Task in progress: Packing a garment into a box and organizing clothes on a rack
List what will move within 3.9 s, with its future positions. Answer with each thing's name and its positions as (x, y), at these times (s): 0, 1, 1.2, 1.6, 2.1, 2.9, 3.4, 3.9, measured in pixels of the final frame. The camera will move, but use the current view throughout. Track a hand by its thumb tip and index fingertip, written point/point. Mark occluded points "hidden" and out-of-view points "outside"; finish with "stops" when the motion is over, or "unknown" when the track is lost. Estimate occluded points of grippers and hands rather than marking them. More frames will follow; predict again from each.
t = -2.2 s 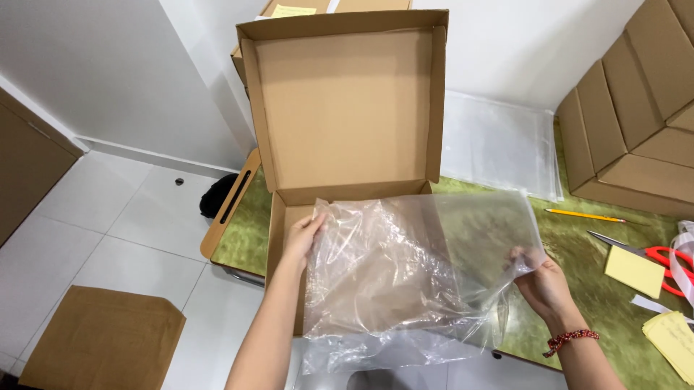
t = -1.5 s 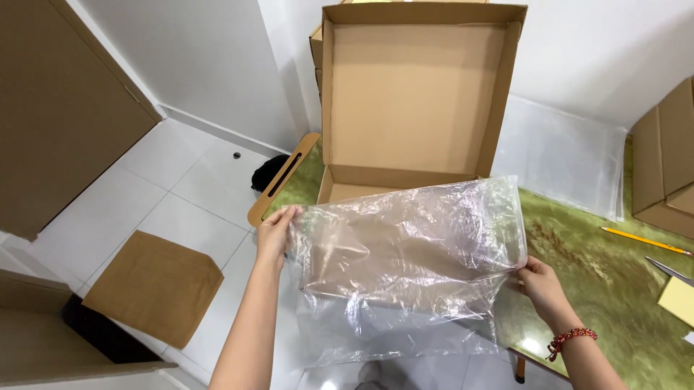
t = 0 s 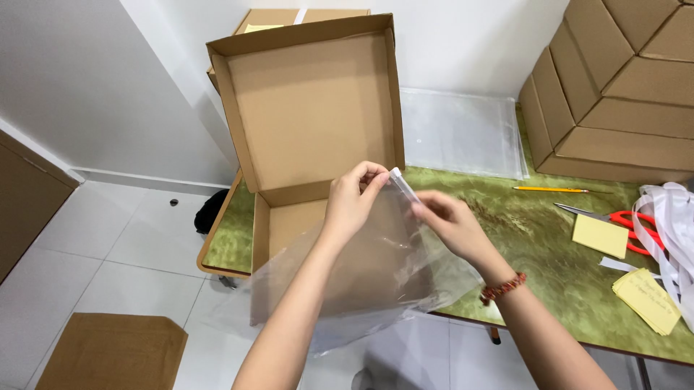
clear plastic zip bag: (352, 271) (313, 278) (310, 284) (305, 289) (301, 290) (290, 274) (328, 270) (387, 258)
left hand: (387, 176)/(388, 175) (316, 194)/(319, 195) (299, 191)/(301, 195) (285, 193)/(290, 199) (295, 203)/(295, 210) (173, 198)/(185, 204) (245, 185)/(254, 191) (406, 171)/(400, 164)
right hand: (409, 210)/(403, 200) (329, 193)/(328, 196) (320, 188)/(311, 193) (298, 195)/(303, 203) (300, 208)/(303, 213) (386, 196)/(383, 196) (398, 236)/(419, 210) (470, 206)/(468, 201)

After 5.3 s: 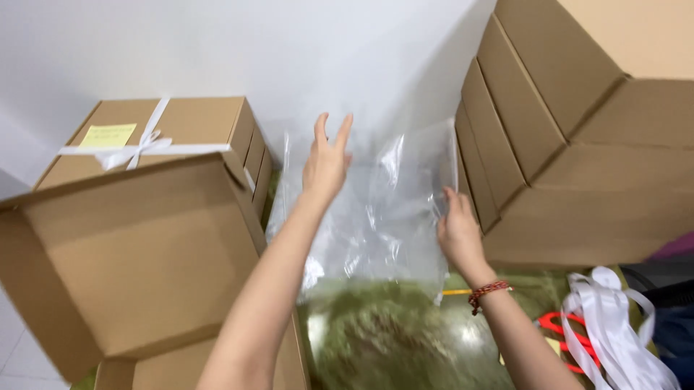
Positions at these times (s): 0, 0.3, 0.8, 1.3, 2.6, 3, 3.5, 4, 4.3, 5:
clear plastic zip bag: (374, 211) (364, 216) (364, 214) (361, 217) (354, 210) (335, 234) stops
plain cardboard mailer box: (146, 303) (146, 303) (146, 303) (146, 303) (146, 303) (146, 303) (219, 311) (241, 341) (251, 370) (203, 384)
left hand: (346, 158)/(347, 125) (376, 264)/(364, 233) (337, 249)/(325, 237) (303, 233)/(298, 237) (344, 250)/(331, 234) (280, 325)/(275, 325) outside outside outside outside
right hand: (446, 221)/(447, 189) (425, 229)/(439, 193) (435, 219)/(443, 191) (426, 223)/(431, 201) (383, 247)/(389, 226) (269, 250)/(282, 225) (276, 262)/(271, 230) (288, 295)/(291, 291) (315, 347)/(318, 303) outside

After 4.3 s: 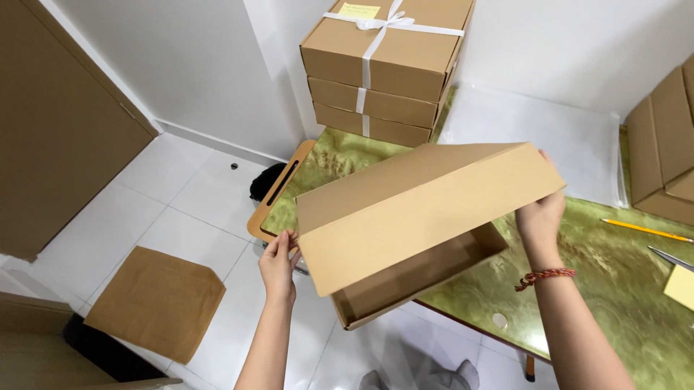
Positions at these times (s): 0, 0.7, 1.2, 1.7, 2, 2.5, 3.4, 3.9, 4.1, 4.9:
plain cardboard mailer box: (418, 222) (372, 224) (389, 215) (427, 189) (434, 188) (438, 180) (434, 186) (486, 188) (593, 164) outside
left hand: (288, 232)/(292, 230) (294, 246)/(288, 247) (260, 225)/(279, 217) (274, 184)/(297, 174) (281, 162)/(294, 147) (295, 155)/(300, 143) (320, 179)/(310, 164) (364, 173)/(349, 151) (448, 179)/(408, 141) outside
right hand: (520, 193)/(542, 153) (479, 249)/(472, 240) (500, 206)/(494, 186) (582, 177)/(564, 171) (620, 162)/(584, 140) (606, 152)/(586, 126) (552, 182)/(577, 152) (628, 207)/(651, 178) outside unknown

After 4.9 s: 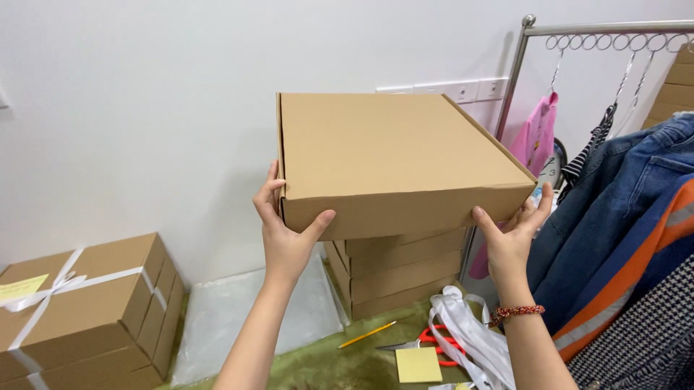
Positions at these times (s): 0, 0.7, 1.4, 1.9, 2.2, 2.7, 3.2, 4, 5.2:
plain cardboard mailer box: (393, 163) (408, 126) (402, 125) hidden hidden hidden hidden hidden hidden
cardboard gift box: (71, 298) (71, 298) (71, 298) (71, 298) (71, 298) (71, 298) (63, 302) outside outside
left hand: (336, 212)/(284, 184) (359, 166)/(335, 132) (341, 210)/(322, 189) outside outside outside outside outside outside
right hand: (471, 209)/(548, 185) (411, 187)/(420, 153) (381, 209)/(399, 171) (205, 338)/(203, 326) (158, 333)/(152, 342) (142, 315)/(153, 343) (104, 301)/(120, 305) (292, 359)/(278, 367) outside

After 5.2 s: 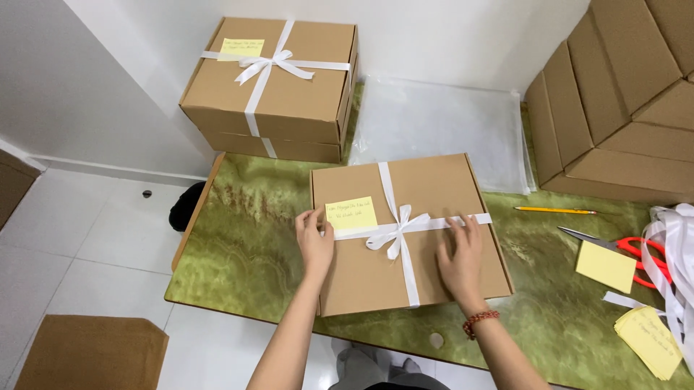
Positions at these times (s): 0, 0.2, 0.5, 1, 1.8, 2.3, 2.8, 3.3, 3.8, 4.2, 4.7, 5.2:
yellow handwritten sticky note: (351, 214) (352, 216) (353, 216) (372, 211) (570, 285) (644, 363) (643, 345) (649, 351) (653, 342) (670, 342) stops
left hand: (328, 228)/(323, 211) (329, 212)/(325, 204) (332, 210)/(330, 206) (348, 193)/(345, 187) (556, 246)/(552, 238) (618, 323)/(619, 315) (614, 318)/(620, 313) (608, 345)/(625, 330) (605, 344)/(621, 321) (493, 263)/(498, 257) (380, 250)/(367, 249) (384, 257)/(379, 263)
right hand: (444, 244)/(450, 220) (430, 240)/(436, 219) (427, 238)/(434, 219) (432, 237)/(441, 219) (629, 288)/(603, 285) (675, 375)/(673, 369) (660, 356)/(666, 348) (650, 353)/(662, 342) (624, 347)/(649, 331) (526, 263)/(522, 248) (430, 229)/(429, 225) (449, 220)/(440, 224)

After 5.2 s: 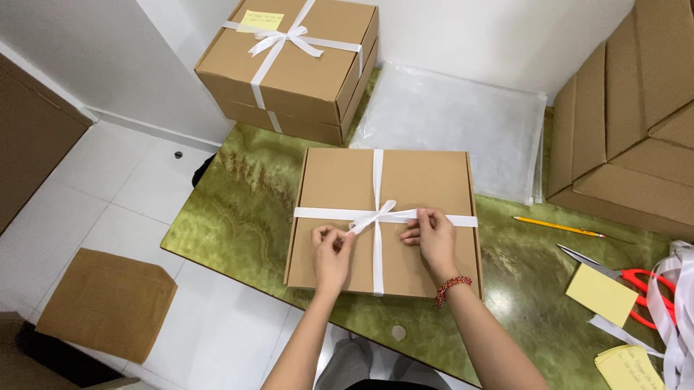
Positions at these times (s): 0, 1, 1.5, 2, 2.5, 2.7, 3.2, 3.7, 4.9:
cardboard gift box: (382, 221) (382, 221) (382, 221) (382, 221) (386, 216) (390, 217) (392, 220) (402, 245) (399, 258)
white ribbon: (377, 217) (380, 214) (393, 217) (394, 248) (385, 212) (385, 212) (385, 212) (388, 187) (389, 153)
left hand: (352, 236)/(346, 241) (381, 193)/(377, 185) (408, 136)/(405, 121) (379, 229)/(380, 241) (318, 220)/(299, 201) (315, 222)/(295, 207) (323, 214)/(306, 213) (300, 159)/(296, 156) (391, 164)/(402, 149)
right hand: (422, 211)/(415, 214) (458, 212)/(449, 210) (447, 215)/(443, 209) (416, 219)/(413, 212) (431, 230)/(437, 210) (461, 242)/(487, 227) (470, 247)/(469, 255) (500, 255)/(490, 261) (491, 256)/(482, 262)

